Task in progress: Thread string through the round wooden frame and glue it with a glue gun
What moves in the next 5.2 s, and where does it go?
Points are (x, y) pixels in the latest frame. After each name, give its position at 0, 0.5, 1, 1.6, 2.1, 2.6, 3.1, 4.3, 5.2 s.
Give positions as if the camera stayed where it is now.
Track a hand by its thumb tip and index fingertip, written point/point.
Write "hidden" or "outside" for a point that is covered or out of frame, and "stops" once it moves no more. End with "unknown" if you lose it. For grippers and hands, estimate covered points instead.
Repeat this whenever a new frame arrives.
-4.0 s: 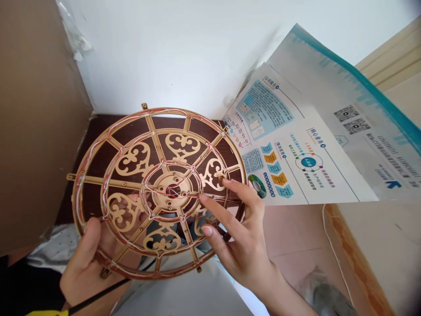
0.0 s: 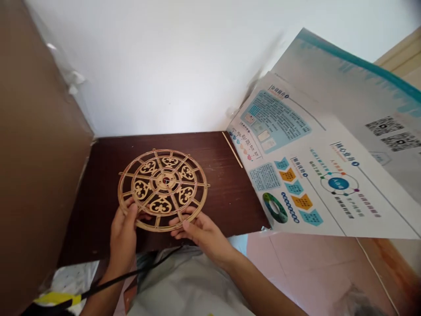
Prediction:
round ornate wooden frame with red and white string: (165, 183) (166, 186) (174, 180) (174, 182) (177, 184) (186, 189) (182, 193) (188, 191) (181, 198)
left hand: (136, 202)/(138, 197) (134, 218)/(138, 202) (146, 220)/(146, 198) (156, 229)/(153, 216) (166, 253)/(172, 239) (148, 228)/(147, 232) (179, 231)/(180, 235) (175, 226)/(180, 230) (178, 231)/(182, 232)
right hand: (182, 222)/(178, 215) (192, 215)/(188, 215) (197, 212)/(193, 213) (193, 225)/(187, 222) (203, 222)/(199, 227) (213, 230)/(208, 231) (206, 228)/(199, 234) (204, 230)/(199, 244) (202, 234)/(197, 253)

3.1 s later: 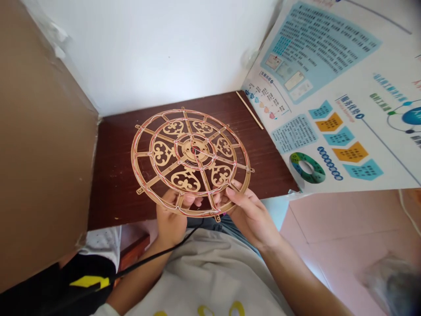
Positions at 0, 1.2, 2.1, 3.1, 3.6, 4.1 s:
round ornate wooden frame with red and white string: (195, 153) (201, 152) (194, 161) (198, 156) (201, 149) (203, 150)
left hand: (194, 191)/(197, 197) (190, 188)/(196, 194) (194, 194)/(199, 196) (188, 192)/(185, 196) unknown
right hand: (225, 187)/(217, 194) (223, 188)/(218, 203) (221, 192)/(217, 212) (228, 188)/(220, 207) (234, 176)/(229, 192) (240, 178)/(234, 194)

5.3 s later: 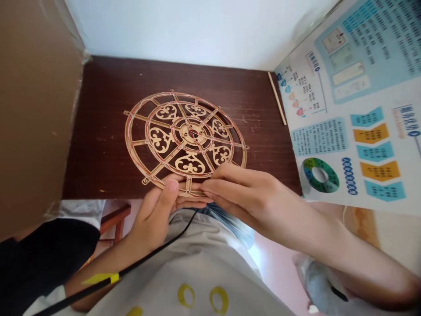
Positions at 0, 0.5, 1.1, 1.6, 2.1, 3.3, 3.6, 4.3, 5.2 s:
left hand: (179, 175)/(198, 178) (186, 178)/(202, 176) (184, 179)/(203, 180) (182, 178)/(198, 176) (186, 181)/(203, 175) (190, 184)/(204, 178) (195, 186)/(206, 177) (191, 184)/(201, 180) (195, 185)/(210, 183)
right hand: (210, 191)/(201, 198) (199, 196)/(206, 204) (204, 192)/(211, 202) (204, 200)/(193, 194) (206, 203)/(204, 199) (204, 196)/(205, 198) (205, 192)/(206, 202) (205, 197)/(204, 200) (213, 190)/(218, 201)

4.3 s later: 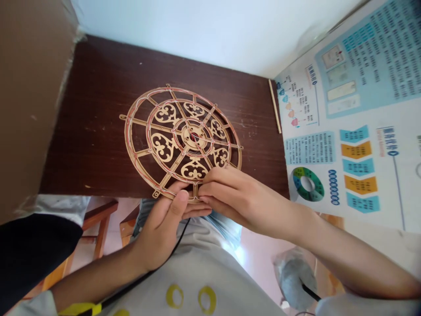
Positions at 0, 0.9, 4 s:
round ornate wooden frame with red and white string: (193, 139) (198, 142) (202, 148)
left hand: (188, 186)/(197, 182) (192, 188)/(206, 185) (192, 191)/(205, 206)
right hand: (202, 201)/(200, 203) (211, 195)/(213, 205) (271, 164)/(277, 176)

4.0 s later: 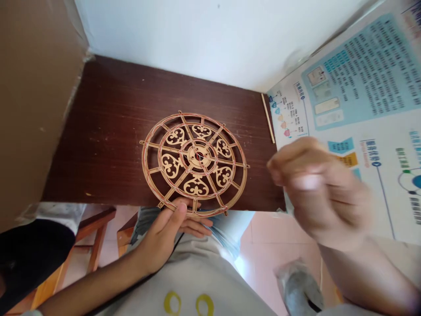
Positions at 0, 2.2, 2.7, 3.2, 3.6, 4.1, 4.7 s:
round ornate wooden frame with red and white string: (198, 157) (211, 136) (213, 143) (214, 148) (226, 174) (237, 178) (232, 177)
right hand: (259, 175)/(265, 185) (322, 191)/(315, 201) (167, 198)/(156, 198) (197, 183)/(193, 191) (186, 167)/(187, 176) (269, 134)/(267, 162) (214, 184)/(208, 184)

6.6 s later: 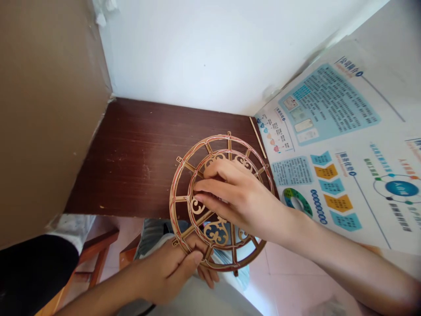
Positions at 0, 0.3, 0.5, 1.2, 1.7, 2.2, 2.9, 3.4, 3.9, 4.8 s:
round ornate wooden frame with red and white string: (224, 198) (220, 201) (228, 199) (223, 200) (224, 199) (221, 199) (219, 199) (217, 188) (197, 157) (202, 157)
left hand: (202, 250)/(210, 270) (204, 256)/(214, 281) (206, 254)/(218, 277) (208, 259)/(216, 279) (209, 245)/(214, 271) (206, 243)/(213, 268) (207, 244)/(215, 267) (197, 231)/(204, 250) (173, 200)/(183, 211) (180, 203)/(191, 213)
right hand: (197, 195)/(197, 196) (198, 192)/(197, 197) (216, 185)/(213, 200) (204, 195)/(202, 204) (228, 176)/(235, 195) (199, 199)/(201, 199) (214, 197)/(219, 212) (293, 226)/(285, 240) unknown

